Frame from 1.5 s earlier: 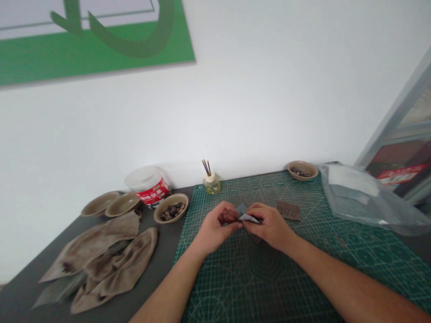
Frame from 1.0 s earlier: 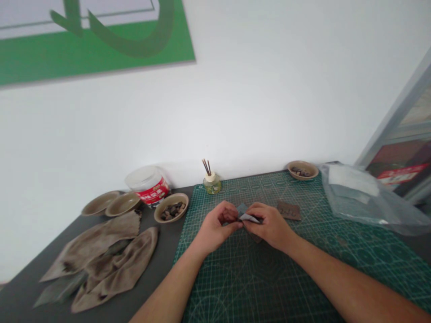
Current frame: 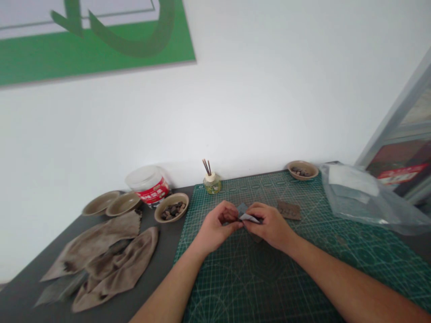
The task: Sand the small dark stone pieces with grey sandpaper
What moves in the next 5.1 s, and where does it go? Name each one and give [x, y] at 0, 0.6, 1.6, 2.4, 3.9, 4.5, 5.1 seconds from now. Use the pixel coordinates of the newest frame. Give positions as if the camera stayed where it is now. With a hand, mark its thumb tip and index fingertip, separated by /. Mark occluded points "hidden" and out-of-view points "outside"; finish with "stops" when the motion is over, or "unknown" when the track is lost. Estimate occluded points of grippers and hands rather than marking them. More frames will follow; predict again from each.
right hand: [245, 224]/[244, 225] [246, 225]/[244, 225] [245, 224]/[244, 225] [247, 221]/[245, 222] [247, 214]/[244, 215] [244, 217]/[242, 217] [243, 220]/[241, 218]

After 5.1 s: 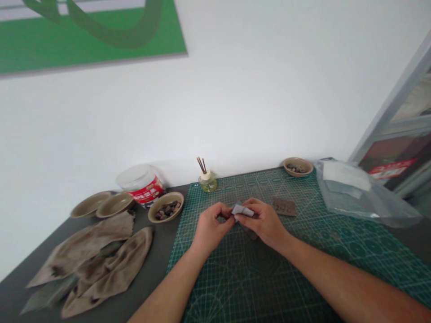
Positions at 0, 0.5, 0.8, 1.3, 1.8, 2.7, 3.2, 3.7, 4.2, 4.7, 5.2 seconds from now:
folded grey sandpaper: [241, 209] [242, 209] [243, 209] [243, 208] [245, 206] stops
left hand: [233, 218]/[230, 219] [234, 219]/[231, 220] [234, 218]/[231, 220] [234, 218]/[231, 220] [234, 217]/[231, 220] [235, 217]/[232, 219] [236, 217]/[231, 216] [237, 217]/[233, 215] [237, 216]/[237, 211] [237, 217]/[234, 211] [237, 216]/[229, 213]
right hand: [238, 218]/[237, 216] [238, 217]/[237, 215] [239, 217]/[237, 214] [239, 215]/[237, 214] [241, 212]/[239, 212] [242, 209]/[242, 215] [243, 208]/[241, 211] [244, 208]/[242, 213] [243, 208]/[241, 213] [243, 209]/[242, 214] [242, 212]/[241, 214]

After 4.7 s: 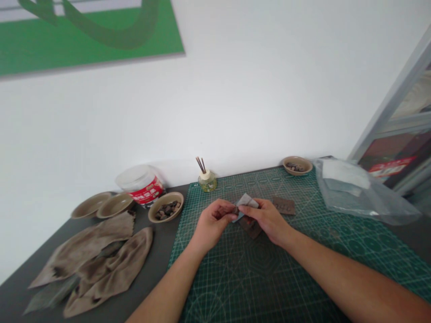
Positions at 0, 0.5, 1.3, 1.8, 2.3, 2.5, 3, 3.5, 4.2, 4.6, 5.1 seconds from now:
left hand: [236, 217]/[233, 211] [236, 215]/[228, 212] [236, 215]/[233, 206] [236, 213]/[234, 208] [235, 212]/[234, 211] [236, 215]/[233, 214] [236, 216]/[231, 217] [236, 216]/[230, 219] [235, 216]/[229, 219] [235, 215]/[228, 216] [235, 216]/[230, 214]

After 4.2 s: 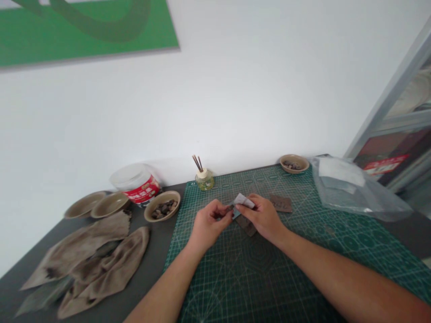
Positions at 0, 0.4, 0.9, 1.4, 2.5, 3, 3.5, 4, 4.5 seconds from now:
left hand: [232, 214]/[226, 217] [232, 214]/[225, 215] [232, 214]/[227, 213] [231, 212]/[230, 204] [233, 214]/[229, 209] stops

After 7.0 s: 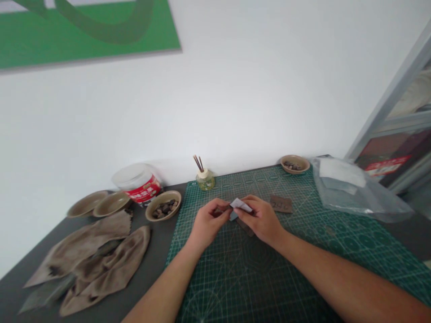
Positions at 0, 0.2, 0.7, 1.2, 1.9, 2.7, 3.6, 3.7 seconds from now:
right hand: [238, 212]/[234, 209] [237, 213]/[234, 213] [235, 216]/[237, 220] [235, 215]/[235, 217] [238, 211]/[236, 212] stops

